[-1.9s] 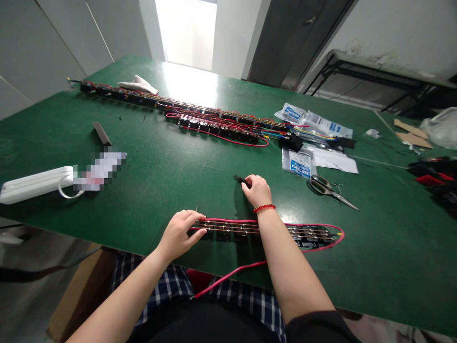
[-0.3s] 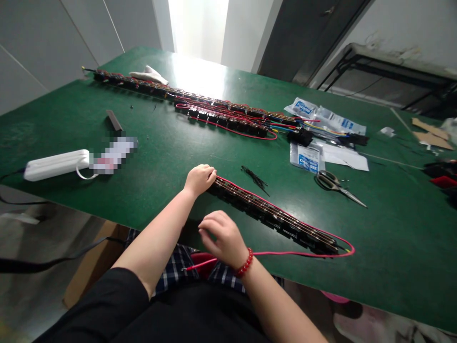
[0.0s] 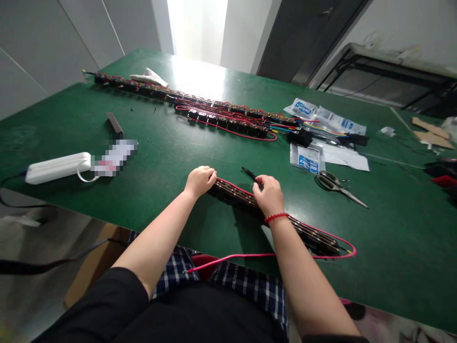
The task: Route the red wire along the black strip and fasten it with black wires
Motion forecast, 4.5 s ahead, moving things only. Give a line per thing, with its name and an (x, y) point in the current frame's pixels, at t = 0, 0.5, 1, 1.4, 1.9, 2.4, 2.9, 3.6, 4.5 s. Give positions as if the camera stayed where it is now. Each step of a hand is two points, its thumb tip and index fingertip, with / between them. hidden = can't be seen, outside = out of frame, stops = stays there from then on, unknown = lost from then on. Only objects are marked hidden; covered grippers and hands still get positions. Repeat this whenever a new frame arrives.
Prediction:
short black strip with metal rods: (264, 212) (266, 211) (259, 215) (259, 215) (257, 211) (263, 205) (269, 207) (274, 209) (282, 211)
long red wire: (336, 237) (336, 236) (329, 219) (331, 221) (332, 221) (334, 212) (339, 215) (340, 215) (345, 214)
short black tie wire: hidden hidden (249, 188) (246, 191) (249, 191) (251, 186) (258, 187) (234, 178) (231, 209)
short black tie wire: hidden hidden hidden (241, 186) (218, 177) stops
left hand: (215, 172)/(213, 179) (215, 171)/(213, 179) (210, 200)/(207, 195) (215, 210)/(208, 197) (216, 205)/(210, 193) (222, 195)/(217, 184) (216, 191)/(218, 181) (212, 187)/(217, 184) (217, 199)/(217, 193)
right hand: (255, 184)/(253, 181) (256, 176)/(255, 178) (256, 197)/(253, 195) (255, 194)/(251, 190) (256, 195)/(253, 198) (261, 188)/(258, 191) (265, 192)/(263, 191) (238, 184)/(238, 186) (237, 213)/(239, 216)

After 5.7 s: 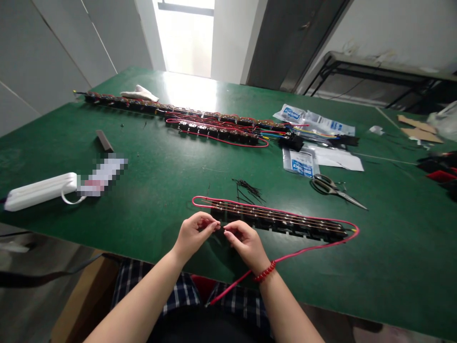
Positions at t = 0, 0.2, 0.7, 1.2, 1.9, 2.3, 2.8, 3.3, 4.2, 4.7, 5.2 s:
short black tie wire: (222, 227) (223, 225) (221, 226) (222, 228) (223, 230) (223, 229) (224, 231) (225, 232) (229, 227) (233, 225) (234, 224)
left hand: (216, 224)/(214, 221) (216, 224)/(215, 221) (209, 226)/(211, 226) (214, 226)/(214, 227) (213, 226)/(215, 228) (214, 227)/(215, 228) (214, 227)/(216, 230) (214, 228)/(217, 231) (215, 227)/(216, 225) (227, 218)/(227, 196) (224, 215)/(228, 201)
right hand: (225, 232)/(224, 230) (228, 229)/(227, 230) (231, 226)/(230, 229) (233, 230)/(230, 232) (232, 234)/(229, 231) (234, 232)/(231, 233) (234, 232)/(231, 233) (234, 234)/(231, 231) (239, 227)/(238, 230) stops

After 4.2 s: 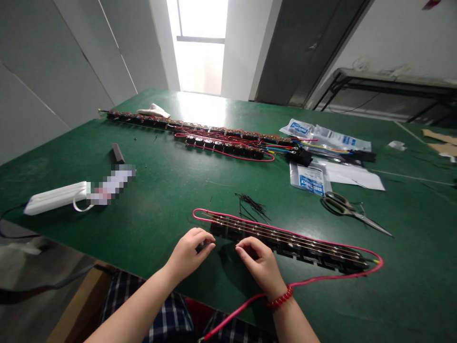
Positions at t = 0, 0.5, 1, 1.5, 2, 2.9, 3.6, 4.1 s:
short black strip with metal rods: (286, 244) (286, 244) (290, 244) (289, 247) (287, 245) (283, 243) (277, 243) (274, 242)
long red wire: (363, 250) (363, 250) (365, 250) (359, 249) (359, 247) (359, 246) (356, 249) (351, 248)
short black tie wire: (227, 246) (231, 243) (232, 243) (245, 226) hidden hidden hidden hidden
left hand: (212, 244)/(214, 242) (226, 235)/(228, 212) (223, 232)/(228, 216) (220, 232)/(225, 217) (225, 235)/(228, 217) (236, 236)/(237, 225) (233, 236)/(236, 225) (231, 236)/(234, 225)
right hand: (238, 246)/(237, 249) (239, 245)/(238, 249) (239, 247)/(238, 250) (253, 233)/(248, 232) (248, 227)/(246, 231) (269, 226)/(268, 231) (286, 231)/(284, 234) (294, 231)/(292, 234)

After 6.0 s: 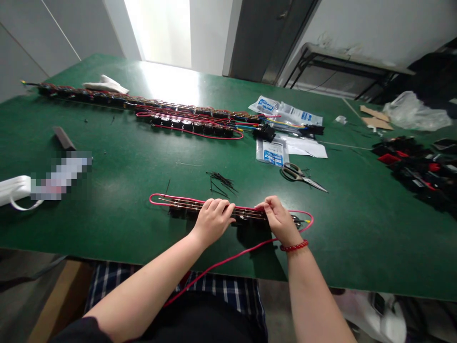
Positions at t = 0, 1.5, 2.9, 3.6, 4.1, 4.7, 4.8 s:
long red wire: (298, 212) (290, 216) (282, 215) (293, 216) stops
left hand: (233, 218)/(234, 205) (232, 218)/(234, 205) (232, 233)/(231, 219) (186, 250)/(188, 245) (187, 227)/(188, 225) (178, 208)/(170, 191) (181, 208)/(175, 191)
right hand: (263, 203)/(263, 206) (300, 212)/(298, 212) (287, 219)/(282, 214) (241, 232)/(238, 235) stops

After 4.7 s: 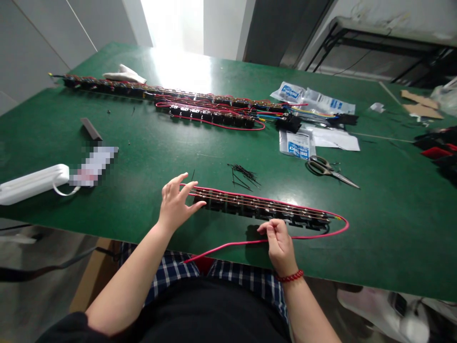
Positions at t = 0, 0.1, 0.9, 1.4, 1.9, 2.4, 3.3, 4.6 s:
long red wire: (331, 213) (331, 213) (325, 207) (322, 206) (322, 206) (324, 206) (330, 207) (329, 207)
short black tie wire: (258, 231) (257, 230) (239, 222) (211, 219) (210, 213) (208, 210) (211, 201) (209, 202)
left hand: (203, 200)/(196, 183) (206, 201)/(200, 183) (207, 211)/(205, 198) (208, 211)/(205, 197) (208, 210)/(205, 197) (206, 210)/(205, 198) (208, 197)/(213, 198) (205, 196)/(209, 197)
right hand: (269, 225)/(264, 227) (269, 225)/(264, 228) (249, 227)/(248, 223) (219, 222)/(215, 221) (217, 214)/(214, 214) (211, 209)/(209, 210) stops

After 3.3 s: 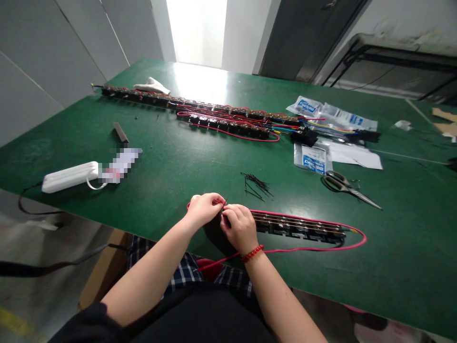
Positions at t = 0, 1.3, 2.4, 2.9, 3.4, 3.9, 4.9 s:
long red wire: (347, 226) (346, 226) (338, 224) stops

